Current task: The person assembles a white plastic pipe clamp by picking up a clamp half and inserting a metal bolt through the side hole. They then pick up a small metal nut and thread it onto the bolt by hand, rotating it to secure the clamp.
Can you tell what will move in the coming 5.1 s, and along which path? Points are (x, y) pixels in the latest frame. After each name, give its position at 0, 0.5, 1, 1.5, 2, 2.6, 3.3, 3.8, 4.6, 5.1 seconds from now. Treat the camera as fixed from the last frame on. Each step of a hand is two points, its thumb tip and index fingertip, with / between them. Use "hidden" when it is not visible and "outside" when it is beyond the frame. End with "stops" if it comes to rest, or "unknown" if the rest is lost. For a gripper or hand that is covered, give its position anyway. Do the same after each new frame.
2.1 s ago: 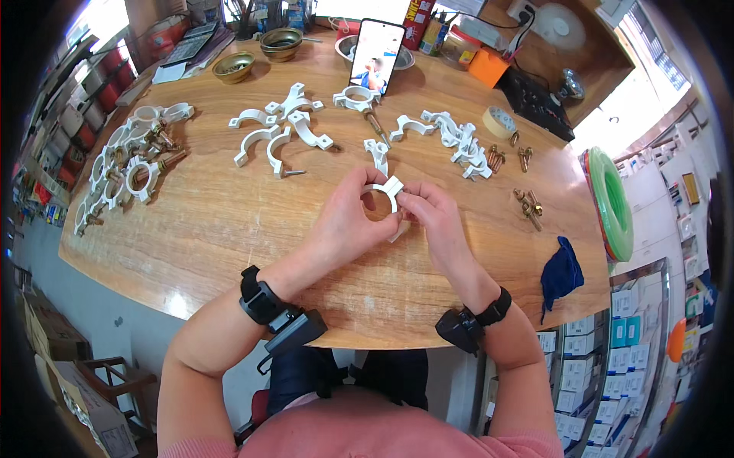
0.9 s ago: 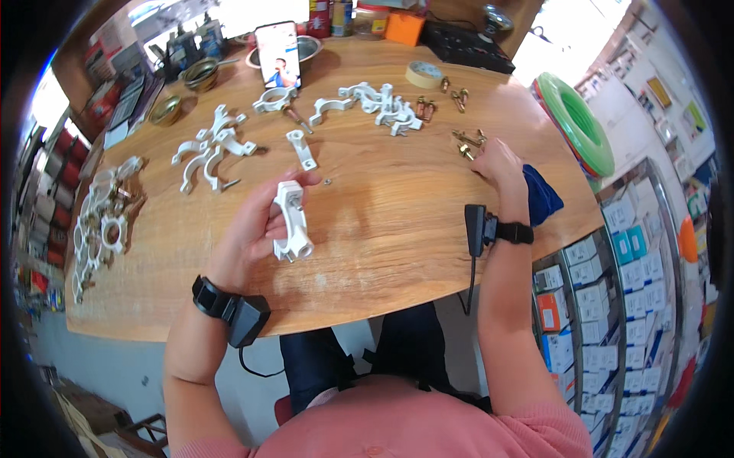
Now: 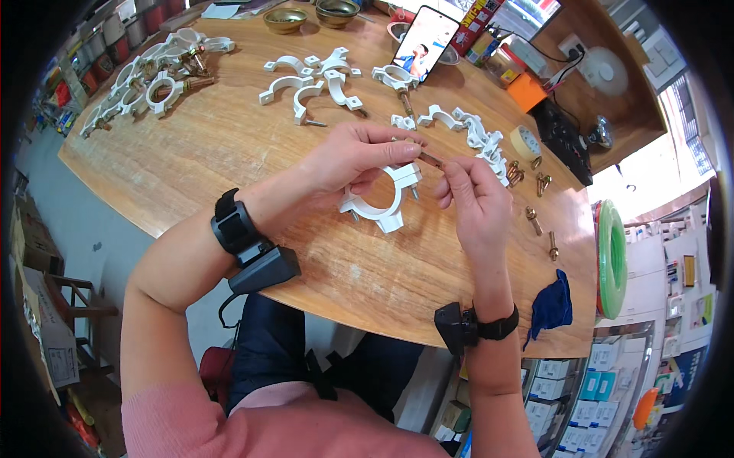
white ring pipe clamp: (380, 197) (381, 191) (382, 202) (392, 204) (387, 166) (383, 192) (388, 158) (371, 127) (369, 134) (365, 133)
long brass anchor bolt: (422, 156) (426, 154) (425, 164) (433, 165) (458, 143) (424, 152) (446, 146) (448, 150) (439, 154) (431, 155)
left hand: (409, 149)/(421, 147) (407, 142)/(418, 140) (409, 156)/(408, 166) (418, 153)/(420, 167) (395, 113)/(408, 131) (419, 151)/(423, 142) (413, 146)/(421, 145) (394, 115)/(399, 113) (389, 115)/(411, 126) (380, 116)/(401, 129)
right hand: (443, 170)/(444, 164) (445, 168)/(439, 160) (449, 165)/(434, 180) (447, 170)/(438, 163) (481, 158)/(450, 162) (460, 166)/(433, 173) (479, 164)/(444, 161) (471, 163)/(462, 156) (463, 165)/(456, 154) (467, 158)/(449, 162)

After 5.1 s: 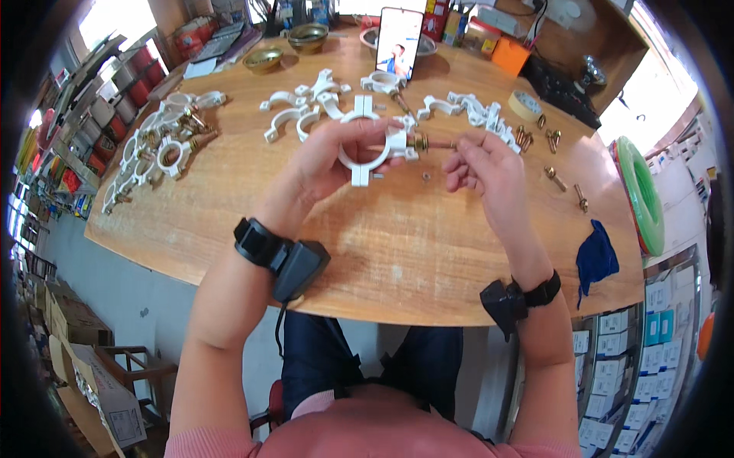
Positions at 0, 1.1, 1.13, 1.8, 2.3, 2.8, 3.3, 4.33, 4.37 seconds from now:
right hand: (468, 137)/(453, 146) (465, 135)/(453, 148) (464, 136)/(453, 149) (460, 143)/(450, 153) (457, 144)/(448, 157) (454, 146)/(446, 152) (458, 141)/(447, 149) stops

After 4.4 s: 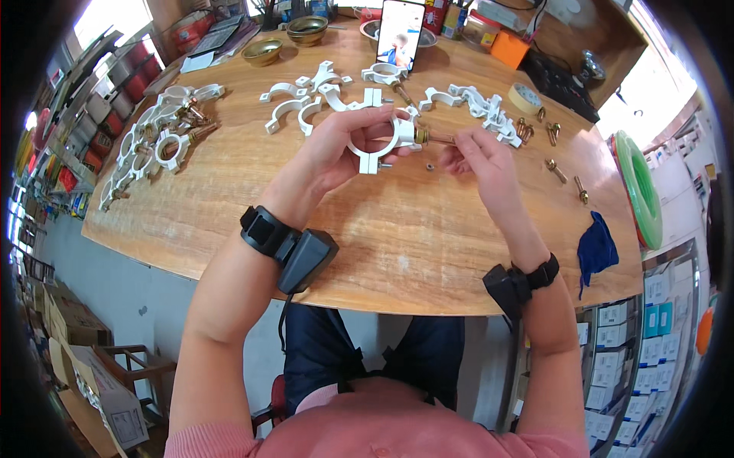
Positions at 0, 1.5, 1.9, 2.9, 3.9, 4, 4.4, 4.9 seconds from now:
white ring pipe clamp: (375, 133) (371, 138) (372, 139) (240, 73) (113, 177) (109, 176) hidden hidden
long brass anchor bolt: (436, 137) (429, 142) (431, 145) (263, 120) hidden hidden hidden hidden
left hand: (385, 105)/(409, 117) (379, 111)/(398, 122) (383, 112)/(398, 121) (279, 114)/(285, 134) (109, 177)/(107, 192) (107, 179)/(103, 195) (110, 109)/(112, 120) (463, 113)/(462, 132)
right hand: (464, 130)/(449, 147) (458, 133)/(452, 167) (459, 134)/(464, 174) (409, 189)/(402, 200) (392, 248)/(395, 241) (392, 247)/(397, 240) (385, 248)/(408, 241) (456, 148)/(459, 149)

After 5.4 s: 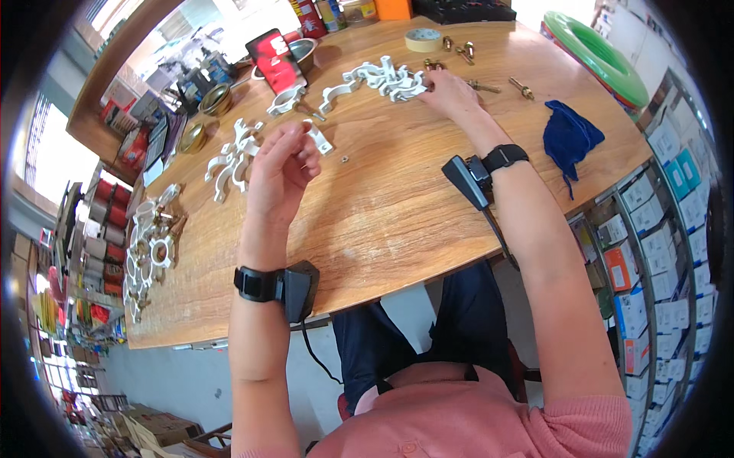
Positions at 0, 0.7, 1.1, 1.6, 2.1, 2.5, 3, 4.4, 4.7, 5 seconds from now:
white pipe clamp half: (409, 90) (315, 126) (325, 136) (340, 137) (342, 134) (335, 135) (334, 136) (341, 141) stops
small silver screw: hidden hidden (325, 116) (335, 117) (335, 115) (328, 119) (330, 119) (340, 125) hidden hidden
left hand: (291, 127)/(305, 126) (304, 118)/(305, 100) (323, 129)/(315, 99) (341, 136)/(327, 115) (341, 134)/(326, 114) (337, 132)/(323, 114) (335, 135)/(321, 117) (342, 139)/(329, 121) stops
right hand: (424, 93)/(427, 87) (341, 144)/(329, 124) (333, 123)/(336, 119) (340, 117)/(342, 115) (341, 118)/(340, 114) (340, 112)/(337, 111) (341, 111)/(338, 111) (347, 112)/(341, 125) (346, 117)/(341, 127) (343, 126)/(342, 129)

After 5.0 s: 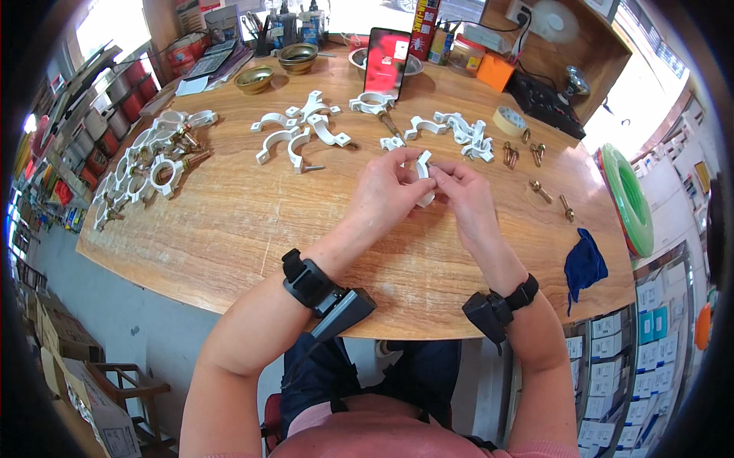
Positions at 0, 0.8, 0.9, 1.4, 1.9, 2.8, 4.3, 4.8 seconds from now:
white pipe clamp half: (423, 180) (426, 181) (427, 180) (427, 181) (430, 180) (422, 191) (423, 187) (426, 196)
left hand: (431, 180)/(422, 158) (432, 184)/(419, 157) (431, 184)/(419, 156) (434, 185)/(420, 159) (439, 179)/(425, 159) (437, 167)/(433, 169) (435, 166)/(447, 161) (439, 178)/(447, 167)
right hand: (436, 168)/(427, 168) (438, 171)/(434, 166) (440, 170)/(436, 164) (438, 173)/(434, 165) (444, 169)/(441, 161) (444, 201)/(448, 198) (454, 159)/(436, 172) (448, 161)/(431, 176)

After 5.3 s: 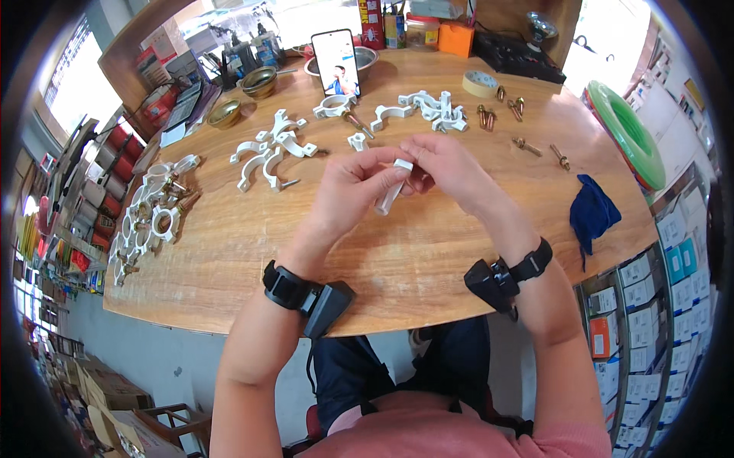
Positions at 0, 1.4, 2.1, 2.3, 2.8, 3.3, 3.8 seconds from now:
white pipe clamp half: (392, 188) (388, 171) (392, 150) (401, 146) (399, 168) (392, 159) (389, 157)
left hand: (402, 169)/(411, 155) (364, 143)/(368, 126) (361, 143)/(354, 126) (363, 143)/(362, 126) (409, 175)/(396, 118) (399, 163)/(386, 127) (397, 162)/(388, 129)
right hand: (403, 146)/(399, 166) (461, 144)/(459, 141) (418, 128)/(409, 151) (432, 124)/(420, 137) (420, 144)/(416, 148) (418, 136)/(414, 129) (411, 144)/(408, 142)

